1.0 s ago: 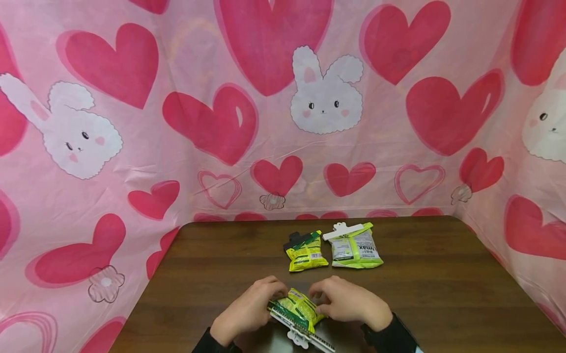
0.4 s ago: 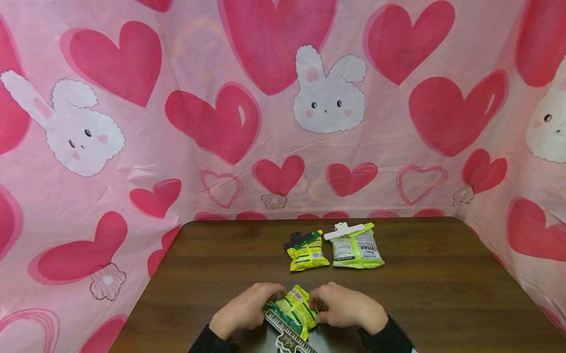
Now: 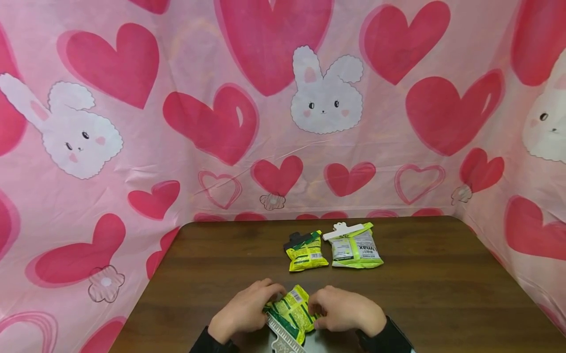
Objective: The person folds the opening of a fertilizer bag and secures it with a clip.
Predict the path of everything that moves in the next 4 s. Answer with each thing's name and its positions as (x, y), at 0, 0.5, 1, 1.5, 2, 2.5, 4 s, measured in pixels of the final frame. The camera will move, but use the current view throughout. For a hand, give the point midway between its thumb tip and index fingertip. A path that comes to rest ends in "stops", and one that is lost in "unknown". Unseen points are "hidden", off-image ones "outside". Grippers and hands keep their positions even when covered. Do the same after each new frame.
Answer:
yellow-green fertilizer bag with long patterned clip: (290, 315) (291, 317) (291, 316) (289, 313) (286, 312) (275, 306) (266, 293)
left hand: (272, 312) (284, 319) (295, 332) (300, 338) (297, 344) (286, 328) (282, 338)
right hand: (310, 327) (303, 335) (309, 324) (306, 325) (305, 326) (295, 336) (300, 329)

